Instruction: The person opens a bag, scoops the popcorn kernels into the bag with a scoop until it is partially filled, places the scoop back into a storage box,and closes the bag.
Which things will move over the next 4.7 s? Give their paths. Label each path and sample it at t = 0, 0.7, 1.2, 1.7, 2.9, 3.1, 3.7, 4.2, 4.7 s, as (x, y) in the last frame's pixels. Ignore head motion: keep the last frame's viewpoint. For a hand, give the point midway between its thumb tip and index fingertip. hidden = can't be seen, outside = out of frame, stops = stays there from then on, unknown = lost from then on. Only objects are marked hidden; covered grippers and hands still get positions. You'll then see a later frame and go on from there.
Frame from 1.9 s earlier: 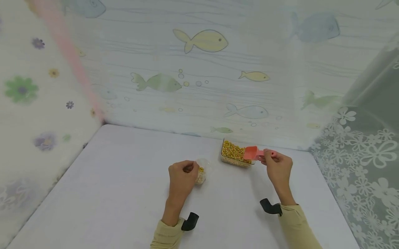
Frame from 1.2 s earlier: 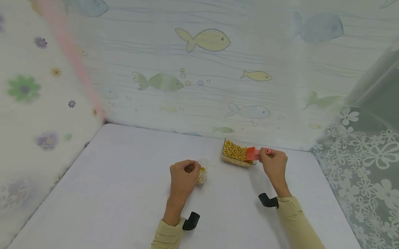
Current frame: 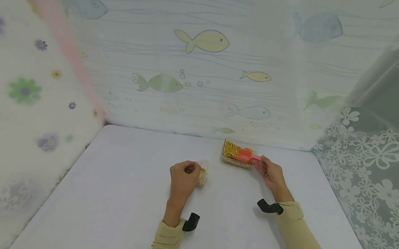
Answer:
pink plastic scoop: (248, 156) (249, 151) (251, 150) (247, 156) (221, 169) (220, 168) (214, 164) (214, 162) (238, 160)
right hand: (259, 156) (261, 157) (263, 156) (260, 160) (236, 167) (235, 166) (226, 159) (225, 156) (253, 156)

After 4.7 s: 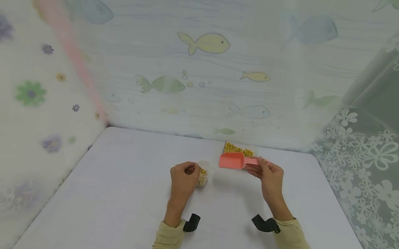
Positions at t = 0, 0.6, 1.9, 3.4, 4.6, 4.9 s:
pink plastic scoop: (237, 161) (250, 155) stops
small clear plastic bag of popcorn kernels: (203, 176) (200, 167) (199, 171) (197, 173) (209, 169) (210, 169)
left hand: (197, 166) (195, 159) (192, 167) (189, 166) (201, 156) (204, 157)
right hand: (252, 158) (261, 155) (257, 166) (210, 168) (224, 161) (221, 163)

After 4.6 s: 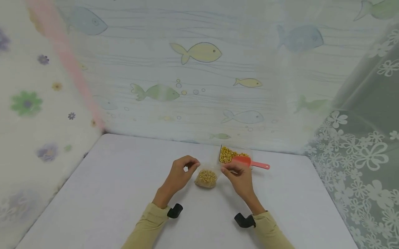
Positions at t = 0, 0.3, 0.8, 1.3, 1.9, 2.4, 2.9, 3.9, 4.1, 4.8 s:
left hand: (198, 165) (200, 166) (201, 167) (201, 167) (203, 168) (203, 169) (205, 169) (204, 169) (205, 169) (201, 169)
right hand: (220, 168) (218, 170) (218, 170) (219, 169) (217, 170) (216, 170) (215, 170) (211, 169) stops

